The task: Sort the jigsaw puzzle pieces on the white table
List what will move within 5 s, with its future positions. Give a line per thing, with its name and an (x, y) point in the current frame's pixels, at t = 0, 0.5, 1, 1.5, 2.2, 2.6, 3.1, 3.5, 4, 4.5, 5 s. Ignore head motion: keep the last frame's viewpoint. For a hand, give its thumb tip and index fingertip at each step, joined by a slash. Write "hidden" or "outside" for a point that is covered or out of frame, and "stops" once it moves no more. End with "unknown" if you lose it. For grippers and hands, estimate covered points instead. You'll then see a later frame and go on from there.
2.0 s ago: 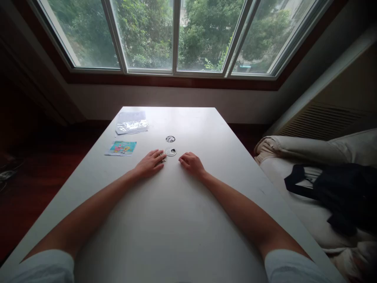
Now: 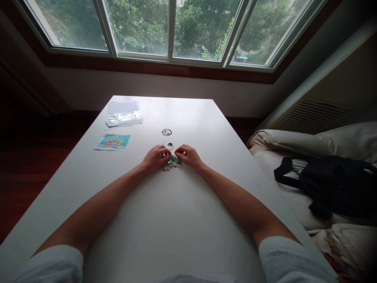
small pink and blue jigsaw piece: hidden hidden hidden hidden hidden hidden hidden (168, 155) (161, 151) (161, 151) hidden
left hand: (170, 157)/(171, 157) (164, 153)/(165, 153) (168, 156)/(167, 155) (168, 153)/(167, 154) (161, 151)/(160, 152) (162, 152)/(164, 153) (170, 159)/(169, 158) (169, 157)/(169, 158) (156, 146)/(157, 145) (157, 147)/(158, 147) (168, 164)/(168, 160)
right hand: (176, 154)/(175, 154) (180, 150)/(177, 149) (181, 149)/(179, 150) (174, 157)/(172, 156) (181, 150)/(181, 150) (186, 148)/(186, 148) (180, 161)/(179, 159) (179, 159)/(178, 159) (181, 154)/(179, 154) (186, 150)/(185, 150) (180, 158)/(180, 159)

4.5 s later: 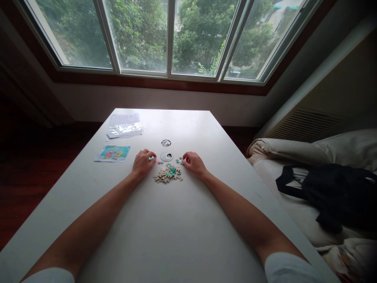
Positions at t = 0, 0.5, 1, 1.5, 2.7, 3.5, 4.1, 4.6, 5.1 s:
small green jigsaw piece: hidden hidden hidden hidden hidden (176, 170) (186, 155) (188, 158) (188, 158)
left hand: (155, 159)/(156, 159) (166, 176)/(166, 172) (161, 165)/(164, 164) (160, 164)/(164, 165) (161, 167)/(161, 167) (161, 169)/(161, 169) (159, 168)/(161, 168) (160, 168)/(161, 168) (164, 170)/(165, 168)
right hand: (184, 162)/(183, 161) (178, 170)/(178, 170) (181, 166)/(178, 167) (178, 173)/(177, 168) (190, 158)/(188, 158) (177, 174)/(178, 171) (188, 156)/(187, 157) (193, 156)/(191, 158) (191, 156)/(189, 156)

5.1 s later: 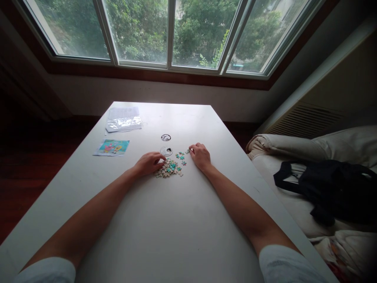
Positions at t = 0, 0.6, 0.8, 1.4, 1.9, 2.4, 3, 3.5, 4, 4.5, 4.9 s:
left hand: (164, 163)/(165, 162) (164, 162)/(163, 163) (163, 159)/(162, 160) (149, 151)/(151, 151) (154, 153)/(157, 152) (154, 153)/(156, 153) (156, 155)/(158, 154) (162, 160)/(165, 158) (165, 162)/(169, 162) (165, 163)/(166, 162) (164, 161)/(166, 161)
right hand: (191, 150)/(189, 150) (187, 152)/(185, 150) (186, 152)/(184, 150) (178, 164)/(177, 162) (174, 165)/(173, 163) (184, 155)/(184, 155) (191, 150)/(189, 151) (182, 155)/(179, 152) (177, 166)/(174, 165) (174, 166)/(173, 167) (174, 169)/(172, 168)

